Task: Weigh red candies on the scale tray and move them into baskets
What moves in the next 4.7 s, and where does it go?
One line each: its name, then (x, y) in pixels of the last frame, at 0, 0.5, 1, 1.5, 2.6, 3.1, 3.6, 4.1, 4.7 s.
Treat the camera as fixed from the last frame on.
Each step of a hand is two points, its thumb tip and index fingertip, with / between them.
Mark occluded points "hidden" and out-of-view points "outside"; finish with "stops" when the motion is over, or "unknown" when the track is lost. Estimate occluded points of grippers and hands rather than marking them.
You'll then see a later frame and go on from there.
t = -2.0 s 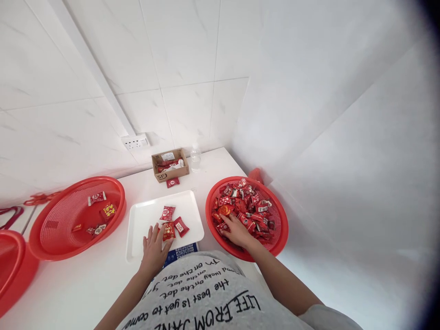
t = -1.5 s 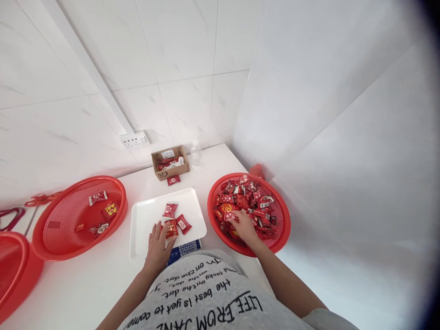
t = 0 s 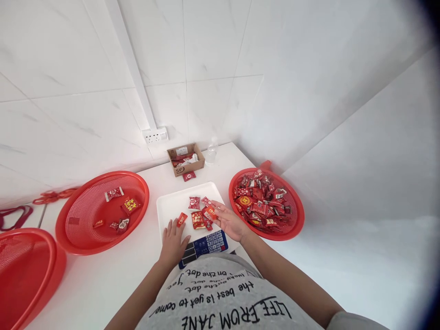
small orange-red candy: (181, 219) (181, 219) (187, 205) (185, 219) stops
small orange-red candy: (211, 213) (241, 223) (244, 224) hidden hidden hidden hidden hidden hidden
left hand: (186, 236)/(184, 225) (203, 228)/(211, 220) (188, 208)/(189, 210) (182, 212)/(183, 212) (215, 231)/(212, 238) (208, 223)/(209, 214) (212, 219)/(211, 203) (206, 219)/(198, 207) (204, 217)/(199, 201)
right hand: (214, 211)/(211, 202) (240, 216)/(239, 213) (243, 217)/(242, 214) (250, 211)/(251, 205) (229, 224)/(225, 218) (242, 211)/(239, 205) (238, 223)/(239, 209) stops

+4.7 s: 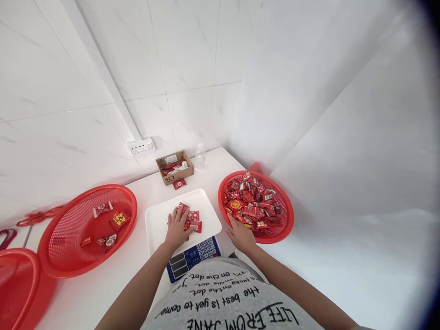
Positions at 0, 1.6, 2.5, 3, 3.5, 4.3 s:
red mesh basket with a few candies: (88, 230) (88, 230) (93, 245) outside stops
red mesh basket: (18, 290) (18, 290) (18, 290) outside (79, 231) (96, 221)
red candy with white label: (195, 226) hidden (181, 231) stops
red candy with white dots: (193, 216) (193, 211) (189, 226) stops
left hand: (193, 225)/(189, 209) (199, 222)/(193, 206) (96, 259)/(77, 252) (56, 277)/(41, 278) (74, 271)/(85, 265) (130, 240)/(131, 233)

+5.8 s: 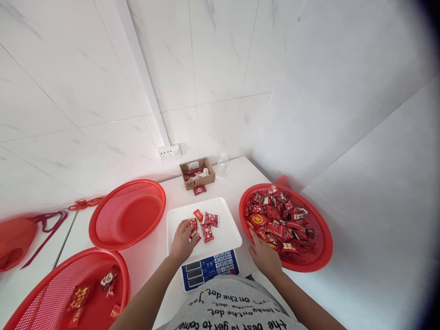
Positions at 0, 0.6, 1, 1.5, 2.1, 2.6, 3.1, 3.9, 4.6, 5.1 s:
red candy with gold print: (188, 227) (187, 233) (186, 237) (161, 228) (146, 220) (152, 212) stops
red candy with white label: (193, 226) (195, 233) (189, 240) (163, 230) (145, 223) (137, 219) stops
red candy with white pattern: (211, 219) (211, 219) (211, 219) (211, 219) (211, 219) (211, 219) (214, 228) (201, 231) (204, 240) (167, 222)
red candy with white dots: (207, 233) (207, 233) (207, 233) (207, 233) (207, 233) (207, 233) (215, 232) (201, 233) (205, 242) (167, 226)
small orange-red candy: (198, 215) (198, 215) (198, 215) (198, 215) (198, 215) (198, 215) (200, 224) (204, 238) hidden hidden
left hand: (196, 233)/(196, 227) (197, 235)/(194, 224) (191, 238)/(187, 232) (161, 219)/(161, 224) (138, 216)/(143, 214) (206, 229)/(199, 213) (216, 236)/(216, 224) (196, 235)/(202, 228) (200, 244)/(205, 239) (174, 218)/(171, 218)

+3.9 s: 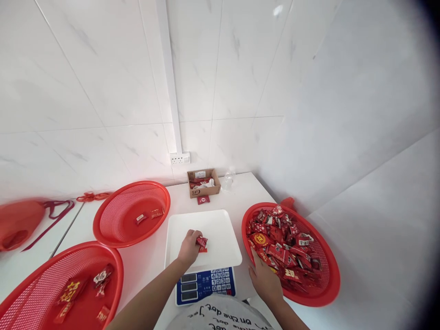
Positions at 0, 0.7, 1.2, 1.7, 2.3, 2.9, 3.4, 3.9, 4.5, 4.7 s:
red candy with white pattern: (201, 241) (203, 250) (170, 226) (147, 220) (146, 218) (148, 217) (153, 214) (149, 216) (152, 211) (151, 211)
red candy with white dots: (201, 243) (204, 253) (169, 230) (146, 221) (145, 219) hidden hidden hidden hidden hidden
left hand: (195, 244)/(202, 238) (199, 255)/(204, 250) (177, 223)/(174, 223) (145, 217)/(146, 214) (143, 215)/(147, 212) (146, 214)/(146, 211) (151, 216)/(150, 212) (148, 216)/(148, 213) (150, 214)/(149, 211) (150, 212)/(150, 208)

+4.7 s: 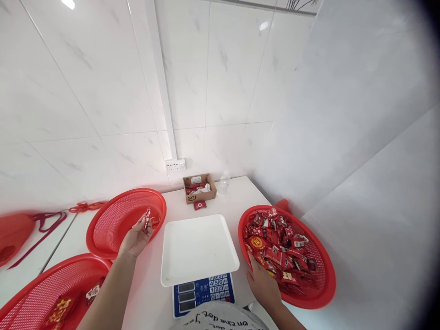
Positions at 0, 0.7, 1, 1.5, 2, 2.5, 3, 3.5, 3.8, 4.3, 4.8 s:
red candy with white pattern: (147, 219) (145, 224) (144, 227) (142, 231) stops
left hand: (146, 220)/(146, 216) (135, 218)/(137, 215) (150, 220)/(154, 215) (193, 260)/(195, 243) (193, 282)/(201, 266) (194, 287)/(202, 270) (198, 281)/(205, 263) (200, 283)/(204, 264) (205, 280)/(209, 263) (204, 282)/(207, 264) (191, 279)/(196, 262)
right hand: (252, 270)/(250, 253) (252, 270)/(250, 252) (253, 271)/(250, 252) (252, 270)/(250, 253) (253, 270)/(250, 252) (247, 268)/(249, 252) (250, 254)/(251, 246) (249, 254)/(249, 243) (250, 256)/(247, 248) (249, 249)/(246, 245) (248, 249)/(246, 249)

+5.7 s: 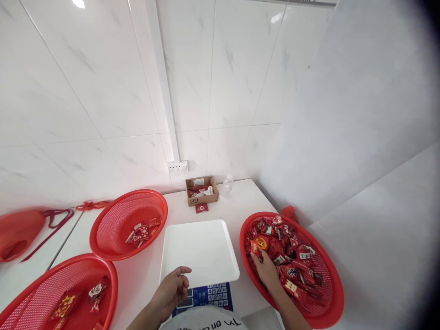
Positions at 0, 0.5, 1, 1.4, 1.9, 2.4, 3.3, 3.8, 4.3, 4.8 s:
small orange-red candy: hidden hidden (222, 233) (214, 225) stops
dark red candy with gold characters: (255, 247) (241, 250) (213, 246) (198, 252) (187, 242) stops
red candy with round white logo: hidden (246, 239) (215, 254) (207, 245) (200, 256) (193, 274) (195, 284) (197, 282) (196, 284) (197, 275)
left hand: (183, 290)/(188, 271) (181, 290)/(187, 271) (186, 285)/(188, 271) (193, 267)/(189, 258) (191, 262)/(194, 261) (193, 267)/(192, 272) (197, 268)/(196, 286) (197, 267)/(193, 284) (197, 267)/(190, 283) (196, 268)/(190, 288)
right hand: (253, 252)/(255, 250) (241, 233)/(240, 235) (217, 233)/(218, 237) (205, 240)/(205, 240) (198, 253)/(198, 249) (192, 270)/(196, 276) (193, 280)/(195, 301) (194, 276)/(199, 300) (197, 272)/(198, 295) (200, 266)/(200, 285)

